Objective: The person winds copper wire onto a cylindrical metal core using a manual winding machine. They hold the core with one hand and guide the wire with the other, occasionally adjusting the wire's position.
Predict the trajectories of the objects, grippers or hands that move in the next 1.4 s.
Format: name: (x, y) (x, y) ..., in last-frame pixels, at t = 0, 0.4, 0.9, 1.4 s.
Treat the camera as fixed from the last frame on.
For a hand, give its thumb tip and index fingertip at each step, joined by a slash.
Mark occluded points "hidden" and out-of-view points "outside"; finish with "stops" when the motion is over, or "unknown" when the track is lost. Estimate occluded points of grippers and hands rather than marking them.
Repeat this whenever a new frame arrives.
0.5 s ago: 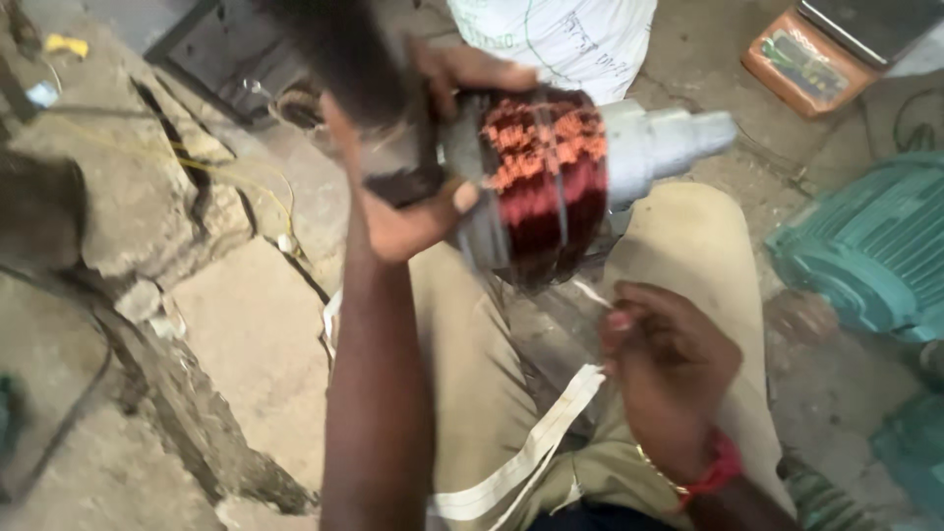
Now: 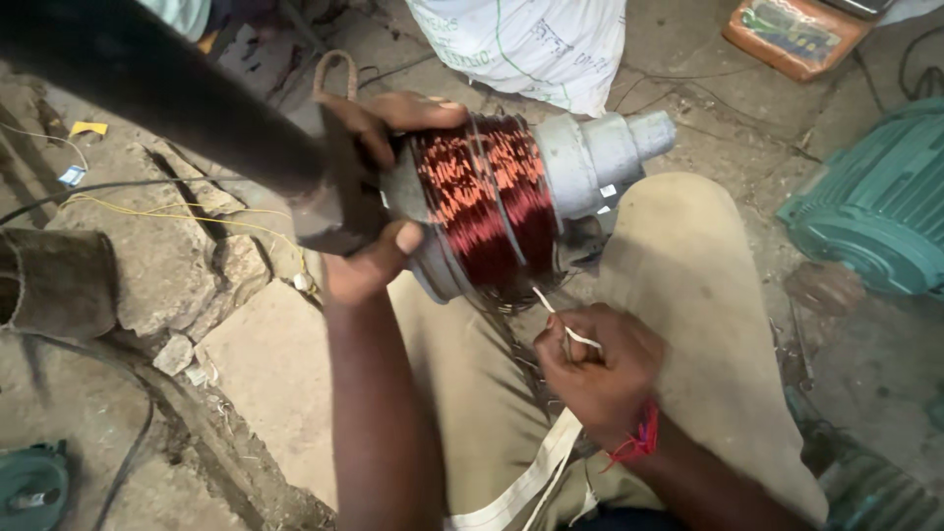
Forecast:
left hand: (425, 228)/(377, 159) (434, 223)/(382, 152) (442, 221)/(392, 157) (437, 216)/(401, 170)
right hand: (552, 321)/(563, 319) (539, 317)/(539, 292) (541, 319)/(541, 289) (516, 311)/(536, 301)

